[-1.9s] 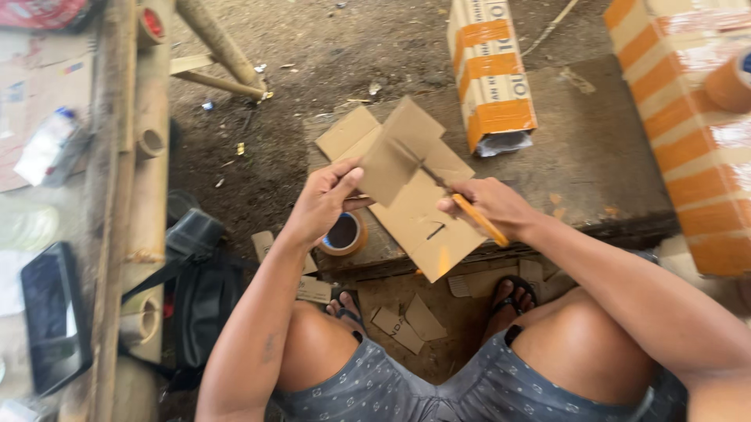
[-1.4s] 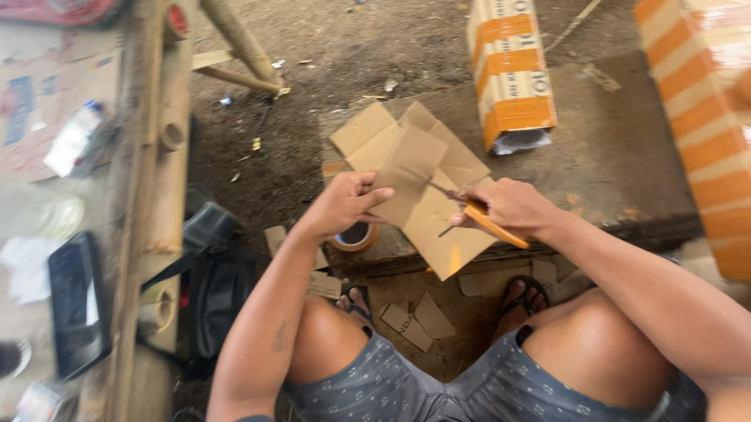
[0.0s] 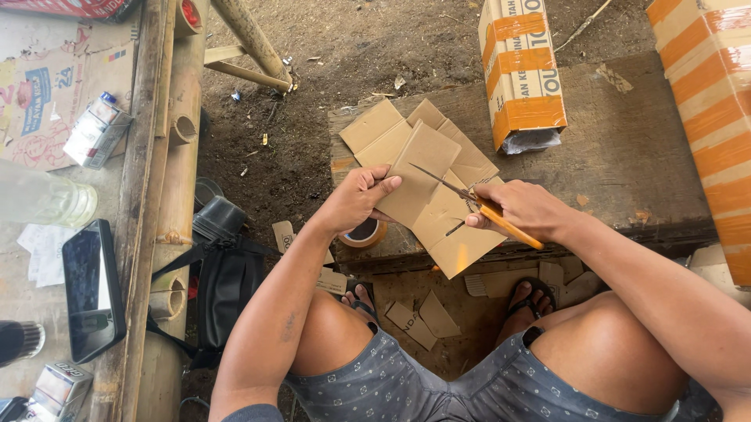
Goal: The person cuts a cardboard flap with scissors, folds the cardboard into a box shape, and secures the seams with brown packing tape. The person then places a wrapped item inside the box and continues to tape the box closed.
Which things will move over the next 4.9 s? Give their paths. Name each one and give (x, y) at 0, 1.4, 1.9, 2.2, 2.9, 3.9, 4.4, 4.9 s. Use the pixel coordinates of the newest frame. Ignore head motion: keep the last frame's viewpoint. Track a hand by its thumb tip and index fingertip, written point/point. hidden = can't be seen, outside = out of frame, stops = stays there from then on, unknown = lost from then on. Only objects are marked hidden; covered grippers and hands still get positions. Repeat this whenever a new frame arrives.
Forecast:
orange-handled scissors: (476, 204) (466, 208) (466, 213) (463, 208) (585, 127) (395, 210) (412, 209) (520, 130)
small square cardboard piece: (417, 181) (409, 180) (408, 192) (413, 208) (396, 189) (375, 196) (380, 193) (362, 165)
left hand: (398, 178)/(413, 180) (390, 180)/(404, 182) (392, 192)/(407, 195) (398, 196)/(411, 200) (388, 189)/(389, 170) (373, 187)/(381, 180) (377, 183)/(388, 175) (346, 173)/(343, 143)
right hand: (465, 220)/(481, 203) (457, 219)/(481, 211) (457, 226)/(485, 220) (454, 220)/(468, 220) (567, 142)/(589, 149) (405, 244)/(445, 200) (420, 235)/(451, 203) (522, 116)/(521, 141)

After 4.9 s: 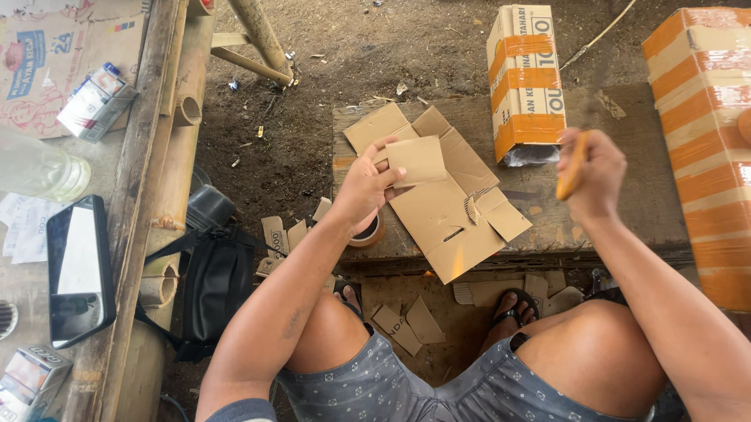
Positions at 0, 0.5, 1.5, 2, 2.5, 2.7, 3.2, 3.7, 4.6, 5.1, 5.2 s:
orange-handled scissors: (580, 141) (593, 186) (593, 228) stops
small square cardboard piece: (415, 161) (424, 172) (372, 129) (376, 149) (396, 177) (405, 188) (388, 176) (368, 101) (351, 89) (355, 80) (348, 80)
flattened cardboard sheet: (434, 197) (434, 197) (413, 201) (444, 232) stops
tall narrow box with orange tape: (526, 86) (526, 86) (526, 86) (526, 86) (522, 96) (523, 94) (545, 72) (562, 166) (428, 128) (453, 174) (455, 173)
left hand: (402, 166)/(399, 138) (411, 180)/(407, 149) (372, 160)/(351, 125) (371, 172)/(353, 136) (383, 196)/(379, 151) (388, 211)/(394, 168) (380, 193)/(385, 156) (401, 169)/(367, 118) (428, 193)/(341, 97) (394, 161)/(351, 92) (368, 142)/(346, 97)
right hand: (569, 130)/(563, 152) (571, 193)/(602, 208) (473, 225)/(484, 226) (482, 141)/(524, 92) (485, 147)/(563, 83) (489, 157)/(563, 95) (559, 119)/(556, 117) (547, 184)/(535, 88) (438, 194)/(392, 58) (485, 218)/(427, 70) (489, 216)/(442, 69)

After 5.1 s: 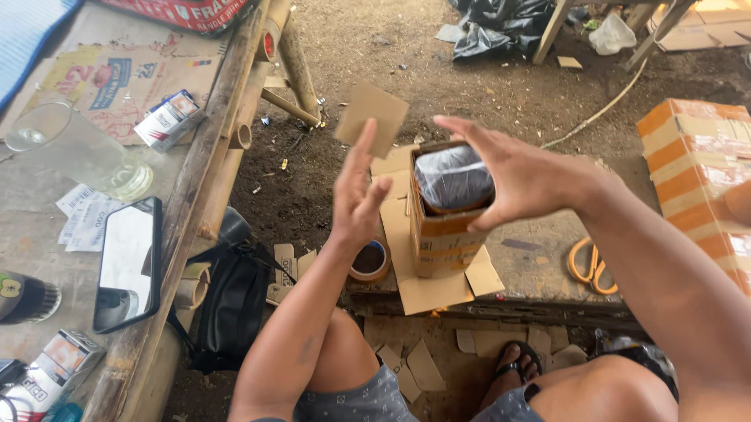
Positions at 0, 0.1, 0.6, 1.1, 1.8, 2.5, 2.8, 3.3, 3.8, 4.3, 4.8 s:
small square cardboard piece: (372, 120) (366, 118) (442, 185) (462, 198) (469, 211) (461, 184) (450, 169) stops
tall narrow box with orange tape: (449, 211) (452, 208) (446, 194) (461, 193) (471, 213) (460, 202) (452, 191) (448, 187) (442, 200) stops
roll of brown packing tape: (368, 260) (368, 260) (368, 260) (368, 260) (368, 260) (368, 260) (368, 260) (368, 260) (368, 260) (353, 215) (541, 192)
left hand: (401, 183)/(370, 126) (381, 166)/(366, 129) (438, 204)/(436, 158) (457, 207)/(450, 164) (465, 229)/(466, 197) (459, 198)/(451, 172) (461, 193)/(433, 146) (451, 198)/(423, 136) (369, 230)/(351, 207) (327, 210)/(328, 189) (487, 237)/(514, 157)
right hand: (474, 238)/(434, 114) (478, 238)/(446, 115) (465, 234)/(461, 119) (485, 249)/(470, 174) (496, 189)/(482, 156) (489, 154)/(450, 144) (469, 162)/(460, 124) (505, 128)/(493, 113) (511, 205)/(520, 213) (501, 319)/(480, 289) (543, 225)/(557, 216)

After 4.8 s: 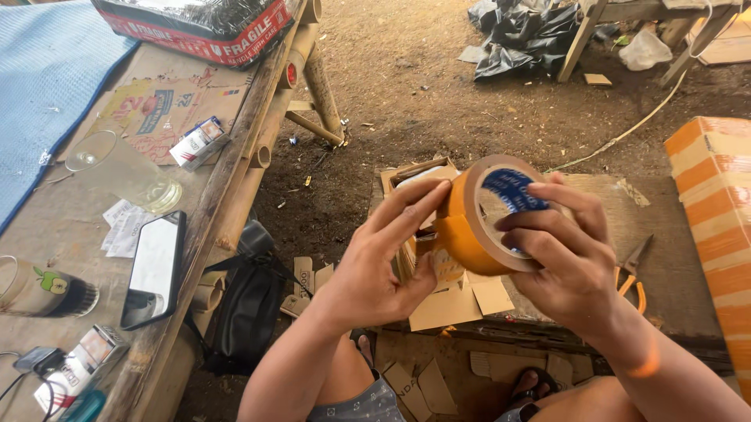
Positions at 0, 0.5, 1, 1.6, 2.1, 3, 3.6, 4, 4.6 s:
tall narrow box with orange tape: (420, 223) (420, 223) (420, 223) (420, 223) (420, 223) (431, 213) (425, 200) (414, 213) (432, 203)
roll of brown packing tape: (493, 216) (520, 214) (546, 256) (499, 279) (484, 275) (475, 268) (494, 248) (489, 249) (485, 256)
left hand: (433, 260)/(447, 181) (457, 244)/(454, 220) (392, 142)/(386, 150) (408, 110)/(403, 124) (413, 122)/(410, 130) (417, 162)/(422, 176) (378, 153)/(417, 146) (416, 216)/(421, 139) (449, 240)/(470, 174)
right hand: (502, 250)/(512, 241) (513, 237)/(531, 246) (529, 303)/(545, 253) (527, 290)/(498, 269) (494, 289)/(482, 264) (486, 289)/(474, 264) (539, 243)/(500, 242) (513, 238)/(494, 229) (494, 235)/(477, 246)

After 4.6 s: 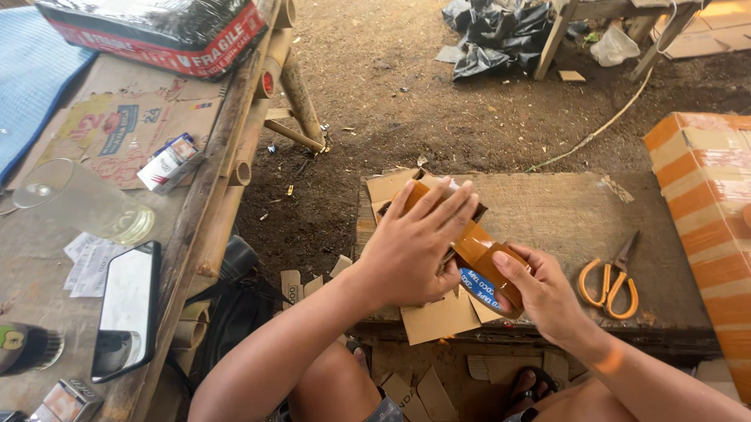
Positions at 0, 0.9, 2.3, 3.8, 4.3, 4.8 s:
small square cardboard piece: (437, 193) (462, 233) (454, 211) (449, 219) (461, 217) (459, 216)
tall narrow box with orange tape: (434, 229) (452, 255) (450, 235) (453, 239) (462, 240) (465, 234)
roll of brown packing tape: (492, 279) (528, 295) (507, 309) (499, 327) stops
left hand: (453, 265)/(472, 194) (462, 287)/(473, 180) (457, 263)/(487, 210) (470, 298)/(460, 230) (422, 187)/(444, 183) (425, 174)/(448, 174)
right hand: (499, 256)/(481, 266) (554, 277)/(530, 276) (512, 291)/(479, 294) (504, 270)/(514, 230) (454, 283)/(471, 181) (459, 271)/(463, 188)

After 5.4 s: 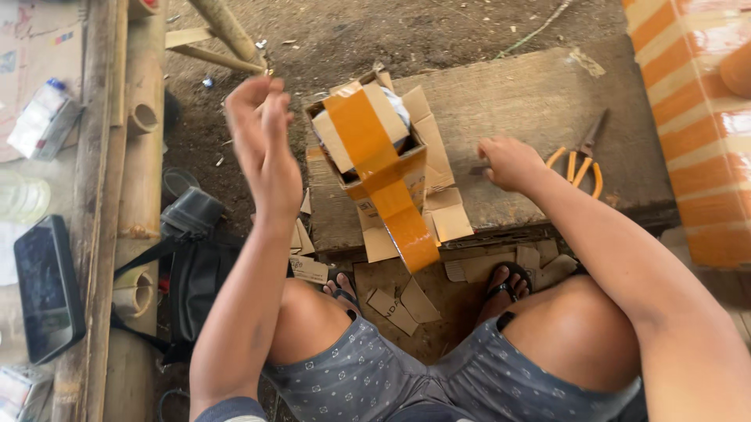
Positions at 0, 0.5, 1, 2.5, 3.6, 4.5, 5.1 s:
tall narrow box with orange tape: (373, 152) (373, 152) (373, 152) (356, 152) (351, 169) (379, 140) (395, 135)
roll of brown packing tape: (412, 240) (410, 236) (415, 239) (414, 324) (432, 161) (340, 53) (381, 58)
small dark cutter blade: (479, 170) (481, 148) (418, 182) hidden hidden (457, 200) (457, 200)
left hand: (288, 107)/(275, 78) (427, 282)/(402, 209) (431, 279)/(412, 202) (407, 356)/(446, 279) (362, 186)/(303, 88) (315, 140)/(330, 127) (342, 151)/(320, 153)
right hand: (485, 170)/(483, 155) (485, 148)/(483, 144) (444, 191)/(416, 185) (382, 197)/(401, 119) (418, 181)/(443, 140) (300, 39)/(344, 21) (373, 21)/(394, 24)

